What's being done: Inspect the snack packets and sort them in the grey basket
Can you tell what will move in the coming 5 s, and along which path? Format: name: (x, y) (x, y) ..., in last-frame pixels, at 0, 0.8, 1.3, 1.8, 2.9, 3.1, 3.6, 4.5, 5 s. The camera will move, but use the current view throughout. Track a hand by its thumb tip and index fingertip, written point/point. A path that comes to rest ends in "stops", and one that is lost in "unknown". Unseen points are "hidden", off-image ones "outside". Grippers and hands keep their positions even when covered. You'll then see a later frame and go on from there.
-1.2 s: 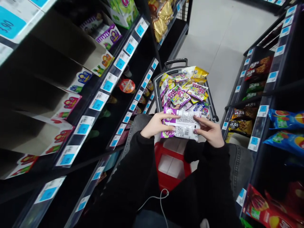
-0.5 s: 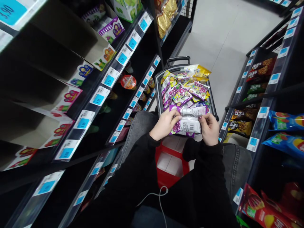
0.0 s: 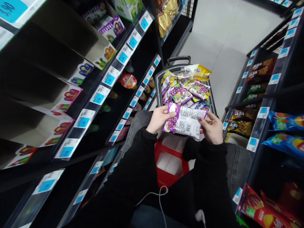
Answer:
purple grape candy packet: (185, 121) (183, 131) (189, 122) (191, 119) (188, 117) (189, 117) (186, 119) (187, 121) (191, 119)
left hand: (178, 114)/(177, 109) (179, 136)/(183, 133) (179, 118)/(181, 116) (177, 109)/(183, 111) (183, 121)/(182, 109) (180, 118)/(180, 110) (179, 117)/(181, 113) (178, 115)/(173, 107) (176, 112)/(178, 117)
right hand: (199, 118)/(201, 111) (190, 125)/(192, 118) (200, 116)/(201, 117) (203, 114)/(204, 115) (197, 124)/(200, 111) (196, 123)/(198, 115) (199, 117)/(199, 119) (200, 119)/(204, 116) (206, 120)/(208, 120)

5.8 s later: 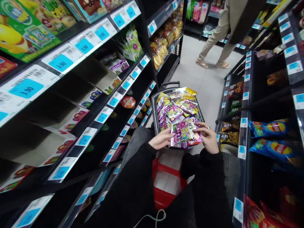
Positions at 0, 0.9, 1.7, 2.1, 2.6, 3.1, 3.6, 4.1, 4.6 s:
purple grape candy packet: (185, 132) (181, 128) (178, 130) stops
left hand: (176, 135)/(178, 127) (174, 128)/(173, 119) (173, 130)/(174, 128) (174, 132)/(174, 129) (170, 131)/(173, 130) (176, 132)/(171, 130) (175, 132)/(169, 121) (170, 133)/(172, 122) (174, 135)/(174, 127)
right hand: (197, 133)/(194, 131) (190, 129)/(190, 124) (189, 132)/(187, 131) (186, 133)/(184, 132) (187, 133)/(183, 132) (184, 130)/(187, 133) (183, 131)/(190, 121) (189, 129)/(187, 126) (183, 134)/(184, 130)

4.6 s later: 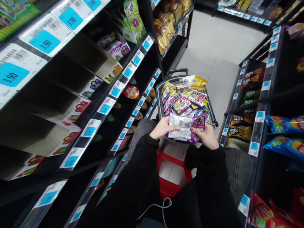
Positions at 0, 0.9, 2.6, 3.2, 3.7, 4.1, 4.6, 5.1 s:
purple grape candy packet: (186, 127) (187, 139) (181, 85) (178, 88) stops
purple grape candy packet: hidden hidden hidden (114, 46) (135, 62) (160, 82) (190, 127) (189, 131)
left hand: (180, 130)/(180, 121) (182, 139)/(181, 134) (176, 93)/(171, 88) (114, 48)/(114, 48) unknown
right hand: (191, 128)/(192, 124) (193, 137)/(193, 129) (195, 128)/(194, 127) (195, 129)/(194, 129) (195, 129)/(194, 128) (196, 120)/(182, 123) (197, 135)/(202, 114) (200, 139)/(199, 125)

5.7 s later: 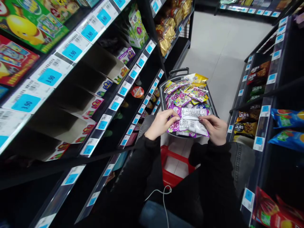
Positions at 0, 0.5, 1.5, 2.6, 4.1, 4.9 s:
purple grape candy packet: (189, 121) (186, 125) (187, 119) (184, 119) (188, 94) (192, 96)
left hand: (179, 117)/(178, 120) (179, 119)/(179, 121) (179, 113)/(175, 114) (182, 125)/(183, 124) (183, 90)/(182, 89) (155, 57)/(152, 55)
right hand: (201, 119)/(199, 119) (197, 118)/(199, 122) (198, 118)/(203, 113) (193, 116)/(196, 108) (193, 119)/(191, 117) (192, 122)/(190, 121)

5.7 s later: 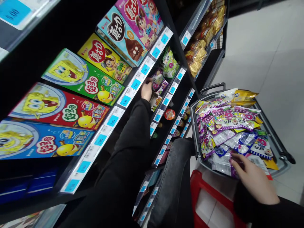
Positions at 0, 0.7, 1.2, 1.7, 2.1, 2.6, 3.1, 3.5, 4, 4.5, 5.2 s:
purple grape candy packet: (157, 81) (216, 194) (208, 193) (209, 187) (201, 174) (198, 194) (200, 176) (198, 189) (196, 197) (200, 207) outside
left hand: (150, 81)/(152, 80) (197, 181)/(192, 177) (202, 201)/(200, 177) (196, 185)/(195, 186) (185, 189)/(185, 165) (192, 203)/(192, 171) (191, 181)/(188, 164) (183, 185)/(185, 180) (173, 184)/(175, 185) (175, 192)/(173, 200) (179, 225)/(174, 222)
right hand: (231, 160)/(230, 156) (243, 201)/(228, 153) (220, 205)/(214, 183) (213, 189)/(217, 186) (211, 179)/(214, 174) (203, 196)/(203, 159) (214, 180)/(212, 165) (220, 190)/(216, 184) (224, 192)/(221, 185) (234, 199)/(232, 198) (228, 227)/outside

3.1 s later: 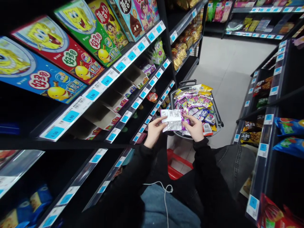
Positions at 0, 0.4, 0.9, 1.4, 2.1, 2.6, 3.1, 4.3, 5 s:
purple grape candy packet: (174, 120) (173, 123) (172, 124) (174, 124) (174, 129) (177, 131) (177, 135) (186, 127) (184, 128)
left hand: (169, 124)/(167, 118) (164, 123)/(166, 122) (159, 120)/(159, 123) (161, 119)/(159, 126) (164, 127)/(160, 130) (165, 124)/(161, 119) (166, 136)/(168, 131) (175, 134)/(173, 118) (174, 134)/(170, 117)
right hand: (182, 122)/(181, 116) (185, 123)/(183, 120) (186, 120)/(185, 119) (190, 118)/(190, 122) (186, 125)/(188, 129) (188, 127)/(195, 126) (187, 128)/(187, 121) (203, 124)/(200, 113) (195, 120)/(194, 116)

